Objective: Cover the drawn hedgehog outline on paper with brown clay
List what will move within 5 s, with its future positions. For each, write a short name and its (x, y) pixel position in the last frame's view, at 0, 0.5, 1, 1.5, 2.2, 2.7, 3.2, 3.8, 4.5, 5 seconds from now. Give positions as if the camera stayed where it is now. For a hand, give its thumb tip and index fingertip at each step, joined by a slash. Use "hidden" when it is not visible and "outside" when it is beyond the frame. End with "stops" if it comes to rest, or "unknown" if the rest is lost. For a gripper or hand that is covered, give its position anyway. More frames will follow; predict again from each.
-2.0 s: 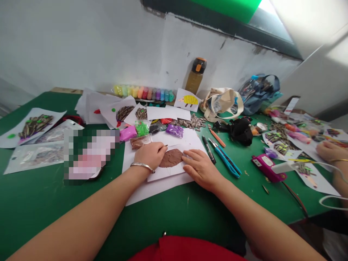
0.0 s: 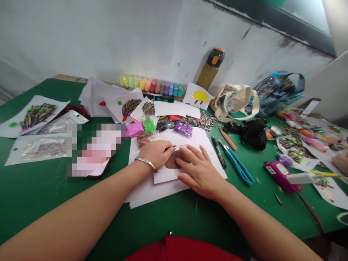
right hand: (179, 176)/(175, 161) (180, 169)/(176, 155) (181, 168)/(177, 156) (178, 166)/(175, 152) (177, 166)/(174, 152) (179, 162)/(175, 152) (179, 162)/(175, 152) (182, 163)/(178, 151) (181, 168)/(178, 154) (184, 161)/(181, 152)

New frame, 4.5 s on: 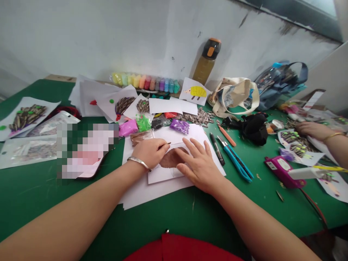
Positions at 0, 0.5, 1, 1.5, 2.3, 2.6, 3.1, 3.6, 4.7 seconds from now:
right hand: (177, 166)/(175, 152) (181, 159)/(178, 149) (185, 159)/(179, 148) (177, 169)/(174, 156) (175, 174)/(171, 163) (175, 172)/(172, 160) (176, 167)/(174, 157) (186, 179)/(181, 165) (177, 185)/(174, 167)

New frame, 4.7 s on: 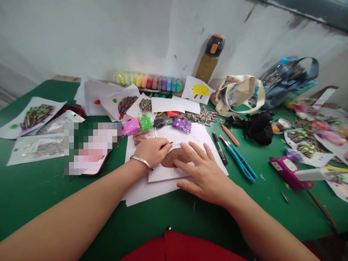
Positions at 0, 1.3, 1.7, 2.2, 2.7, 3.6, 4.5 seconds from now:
right hand: (178, 184)/(176, 166) (178, 170)/(174, 155) (174, 174)/(171, 156) (172, 169)/(171, 153) (170, 165)/(170, 153) (174, 162)/(173, 150) (192, 154)/(185, 151)

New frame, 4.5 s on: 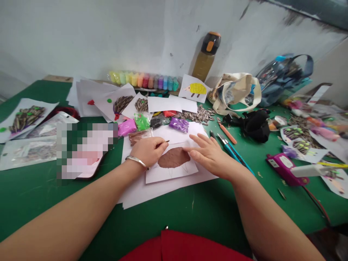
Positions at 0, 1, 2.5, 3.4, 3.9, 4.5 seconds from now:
right hand: (189, 154)/(183, 151) (193, 173)/(185, 161) (189, 159)/(186, 140) (185, 157)/(184, 141) (182, 158)/(183, 142) (173, 162)/(179, 139)

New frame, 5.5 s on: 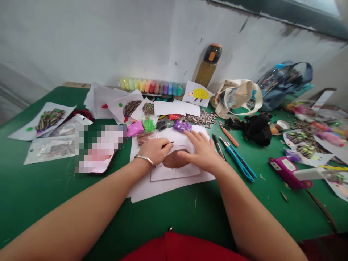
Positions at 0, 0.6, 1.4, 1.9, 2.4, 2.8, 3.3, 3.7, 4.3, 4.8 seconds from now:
right hand: (178, 153)/(185, 132) (178, 152)/(183, 133) (170, 155)/(175, 135) (192, 149)/(191, 137) (178, 165)/(177, 152) (175, 166)/(173, 152) (180, 161)/(179, 150) (185, 160)/(183, 150) (195, 161)/(189, 152) (197, 167)/(190, 161)

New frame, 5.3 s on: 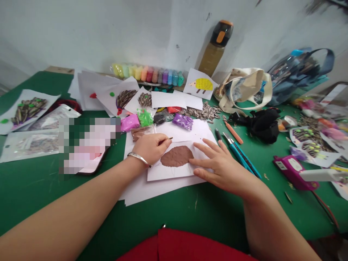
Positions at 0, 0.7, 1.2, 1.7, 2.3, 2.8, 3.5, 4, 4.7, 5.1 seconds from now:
small dark sunflower seed: (171, 138) (171, 138) (171, 140) (176, 148) (176, 151) (174, 158) (170, 169) (170, 167) (180, 164) (178, 166)
left hand: (171, 140)/(166, 149) (171, 140)/(164, 150) (170, 142)/(163, 152) (173, 153)/(167, 163) (165, 148)/(167, 147) (167, 151)/(165, 154) (166, 150)/(168, 151) stops
right hand: (196, 171)/(189, 164) (194, 172)/(187, 165) (199, 154)/(191, 147) (182, 152)/(175, 152) (184, 152)/(176, 153) (181, 156)/(173, 159) (177, 167)/(165, 166) (175, 165)/(165, 166) (183, 158)/(171, 163) (183, 160)/(170, 166)

